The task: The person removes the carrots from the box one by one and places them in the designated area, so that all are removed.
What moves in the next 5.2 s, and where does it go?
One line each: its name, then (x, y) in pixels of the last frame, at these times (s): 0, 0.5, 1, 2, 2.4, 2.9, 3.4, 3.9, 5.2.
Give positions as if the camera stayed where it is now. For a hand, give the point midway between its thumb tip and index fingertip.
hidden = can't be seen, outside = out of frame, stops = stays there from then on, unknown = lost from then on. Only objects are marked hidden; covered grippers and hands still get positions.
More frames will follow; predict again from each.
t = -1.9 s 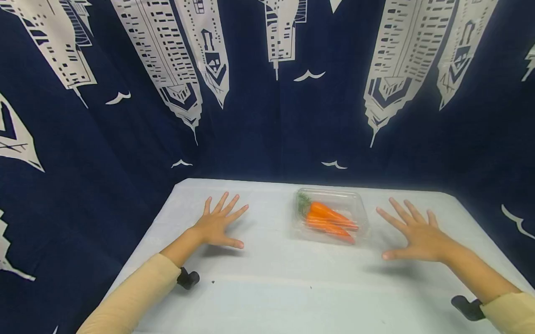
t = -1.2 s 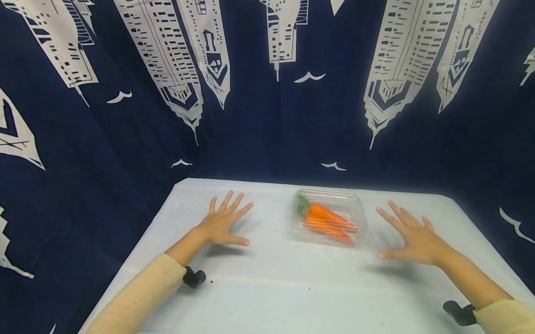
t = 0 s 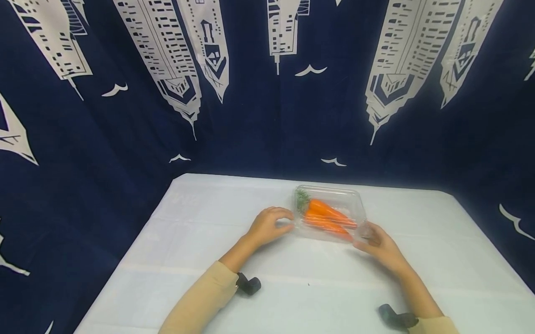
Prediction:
clear plastic box lid: (329, 204) (329, 204) (329, 203) (330, 202) (332, 194) (334, 178) (334, 168) (332, 164) (328, 163)
left hand: (299, 223) (301, 224) (301, 222) (302, 220) (302, 203) (306, 176) (308, 156) (305, 151) (304, 182)

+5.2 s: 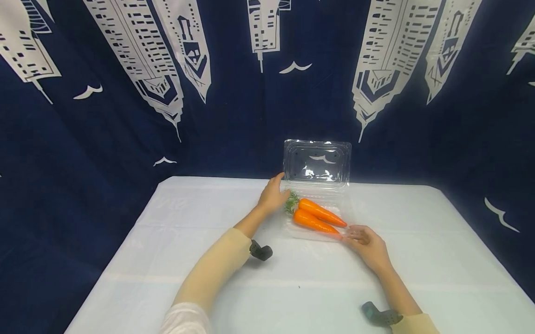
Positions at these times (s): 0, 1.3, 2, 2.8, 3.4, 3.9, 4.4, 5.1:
orange carrot with green top: (313, 222) (316, 224) (317, 220) (311, 198) (294, 190) (274, 198) (261, 209) (257, 216)
left hand: (293, 182) (321, 217) (313, 219) (308, 204) (294, 198) (276, 204) (265, 214) (261, 218)

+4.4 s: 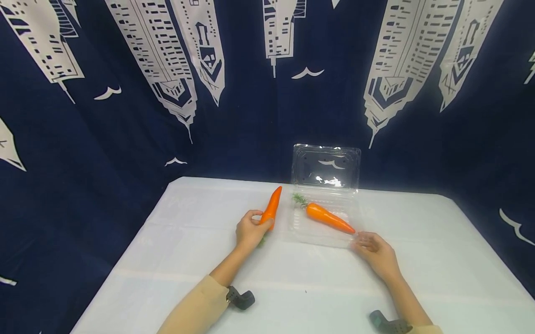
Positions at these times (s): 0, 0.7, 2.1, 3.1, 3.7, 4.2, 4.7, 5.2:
orange carrot with green top: (270, 212) (267, 219) (272, 225) stops
left hand: (274, 217) (269, 220) (272, 226) (310, 204) (322, 209) (322, 209) (320, 216) (320, 218)

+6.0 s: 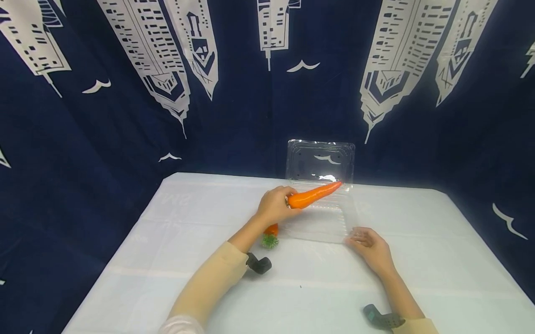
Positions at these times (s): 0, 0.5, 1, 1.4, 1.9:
orange carrot with green top: (311, 197) (293, 197) (274, 197) (263, 200) (246, 208)
left hand: (305, 203) (290, 205) (275, 208) (263, 213) (249, 221)

